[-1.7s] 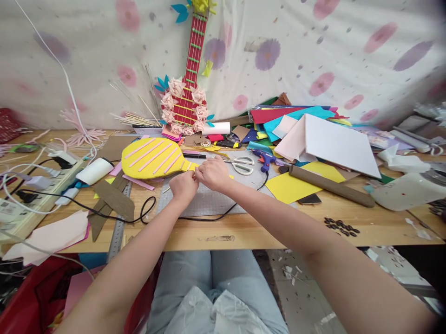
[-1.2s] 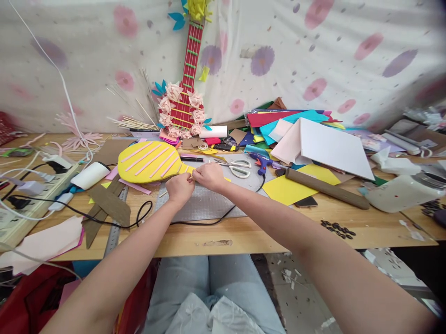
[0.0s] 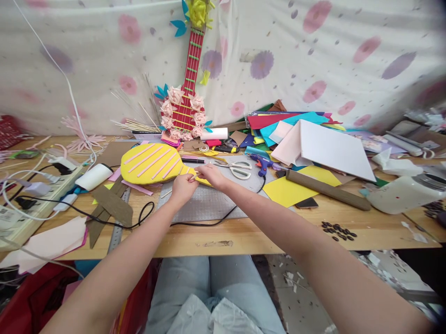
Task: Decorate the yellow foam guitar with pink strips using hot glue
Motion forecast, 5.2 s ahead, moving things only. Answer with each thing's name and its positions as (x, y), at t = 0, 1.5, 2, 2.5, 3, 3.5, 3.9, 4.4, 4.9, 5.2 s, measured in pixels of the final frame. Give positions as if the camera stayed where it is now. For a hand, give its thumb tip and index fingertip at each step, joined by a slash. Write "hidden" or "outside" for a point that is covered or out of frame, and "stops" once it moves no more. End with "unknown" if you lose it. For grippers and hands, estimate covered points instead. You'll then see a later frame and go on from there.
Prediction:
short pink strip: (193, 178) (196, 164) (188, 163) (168, 167) (196, 172) (199, 179) stops
left hand: (194, 183)/(188, 185) (197, 169)/(200, 173) (191, 169)/(191, 174) (171, 160)/(174, 163) (197, 175)/(197, 182) (201, 184)/(195, 186) (200, 185)/(199, 186) (197, 183)/(197, 189) (201, 185)/(197, 188) (197, 183)/(198, 187)
right hand: (196, 169)/(200, 175) (205, 158)/(207, 165) (199, 170)/(201, 178) (184, 190)/(183, 187) (194, 167)/(202, 171) (199, 179)/(205, 183) (200, 184)/(205, 188) (198, 183)/(200, 188) (200, 181)/(200, 187) (206, 181)/(206, 186)

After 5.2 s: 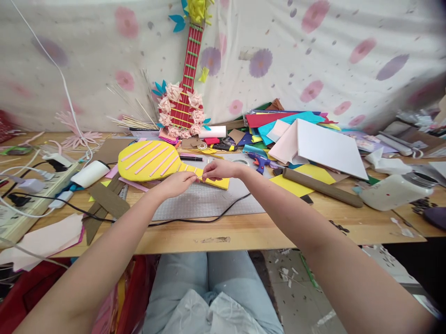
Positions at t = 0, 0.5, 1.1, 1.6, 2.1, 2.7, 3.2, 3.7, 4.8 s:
white-handled scissors: (236, 163) (236, 163) (231, 164) (235, 167) (203, 177) (190, 177) (176, 179) (176, 171) (227, 158)
short pink strip: (199, 178) (178, 166) (191, 171) (195, 180) (192, 179) (175, 175) (161, 178) (165, 170) (170, 174)
left hand: (195, 180)/(197, 184) (177, 166)/(177, 170) (194, 170)/(191, 170) (199, 179)/(199, 177) (195, 177)/(194, 176) (182, 175)/(180, 175) (165, 178)/(164, 179) (170, 172)/(169, 169) (173, 171)/(171, 167)
right hand: (204, 178)/(204, 183) (201, 159)/(200, 163) (235, 165)/(234, 160) (238, 172)/(238, 167) (205, 191)/(210, 176) (187, 190)/(197, 178) (178, 186)/(188, 180) (176, 179)/(188, 174) (231, 165)/(235, 162)

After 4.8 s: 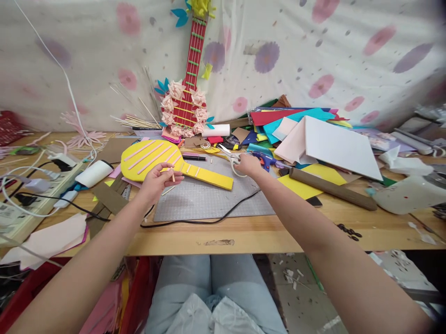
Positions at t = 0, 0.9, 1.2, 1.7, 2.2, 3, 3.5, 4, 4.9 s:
white-handled scissors: (231, 158) (216, 178) (215, 180) (215, 180) (215, 178) (212, 179) (214, 176) (235, 165) (240, 166)
short pink strip: (173, 174) (198, 175) (198, 176) (198, 176) (199, 174) (198, 175) (199, 175) (182, 158) (205, 172)
left hand: (176, 171)/(173, 167) (201, 177)/(201, 175) (201, 178)/(201, 176) (201, 178)/(202, 177) (202, 176)/(202, 176) (202, 177)/(199, 175) (203, 176)/(200, 176) (187, 157)/(182, 156) (211, 171)/(206, 166)
right hand: (235, 165)/(239, 162) (211, 189)/(220, 182) (210, 190)/(218, 184) (211, 189)/(220, 183) (211, 183)/(221, 180) (207, 187)/(215, 182) (212, 179)/(222, 179) (239, 167)/(241, 159) (205, 180)/(208, 162)

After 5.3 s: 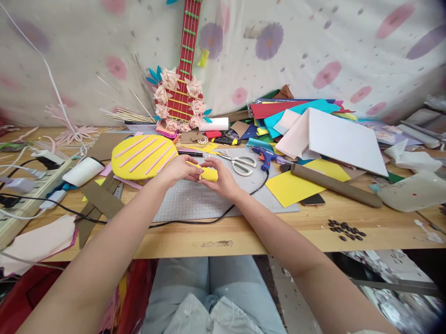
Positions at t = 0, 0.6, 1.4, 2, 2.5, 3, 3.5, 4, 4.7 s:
short pale pink strip: (162, 189) (162, 189) (162, 189) (167, 186) (178, 174) (203, 175) (194, 169) stops
left hand: (205, 172)/(198, 164) (189, 154)/(181, 151) (168, 175)/(164, 175) (166, 189)/(164, 189) (180, 174)/(176, 176) (206, 174)/(201, 175) (186, 154)/(185, 155) (166, 154)/(169, 147) (182, 176)/(191, 162)
right hand: (200, 182)/(203, 160) (204, 174)/(203, 158) (198, 176)/(200, 160) (202, 176)/(202, 161) (201, 174)/(203, 155) (201, 187)/(202, 162) (212, 172)/(217, 153) (226, 168)/(222, 157) (227, 163)/(225, 156)

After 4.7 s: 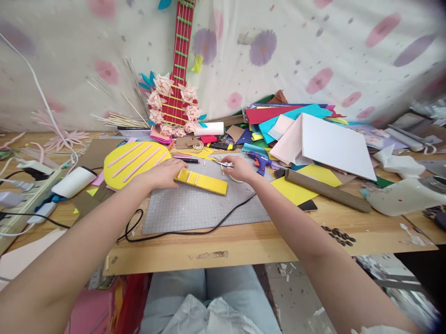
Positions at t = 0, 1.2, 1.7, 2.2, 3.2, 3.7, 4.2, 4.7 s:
small round tape dispenser: (198, 146) (198, 146) (198, 146) (198, 146) (198, 146) (202, 146) (222, 150) hidden
left hand: (177, 185)/(186, 170) (183, 177)/(195, 166) (183, 172)/(192, 155) (183, 174)/(195, 159) (183, 172)/(190, 155) (168, 149)/(172, 144) (202, 151)/(197, 150) (184, 140)/(182, 135)
right hand: (223, 170)/(221, 163) (229, 165)/(232, 165) (228, 173)/(233, 168) (228, 172)/(234, 167) (215, 153)/(212, 152) (203, 150)/(203, 147) (222, 153)/(223, 152) (204, 145)/(203, 144)

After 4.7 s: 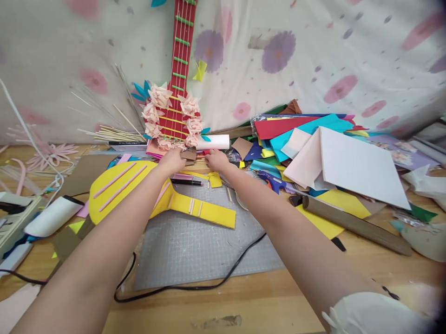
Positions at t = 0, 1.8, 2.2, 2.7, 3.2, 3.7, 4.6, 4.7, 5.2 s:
long pink strip: hidden hidden (201, 179) (210, 198) (215, 203) (211, 203) stops
small brown cardboard piece: (188, 155) (185, 163) stops
right hand: (208, 162)/(206, 159) (238, 190)/(237, 186) (227, 187)/(228, 188) (217, 183)/(218, 186) (221, 183)/(227, 189) (209, 189)/(217, 191) stops

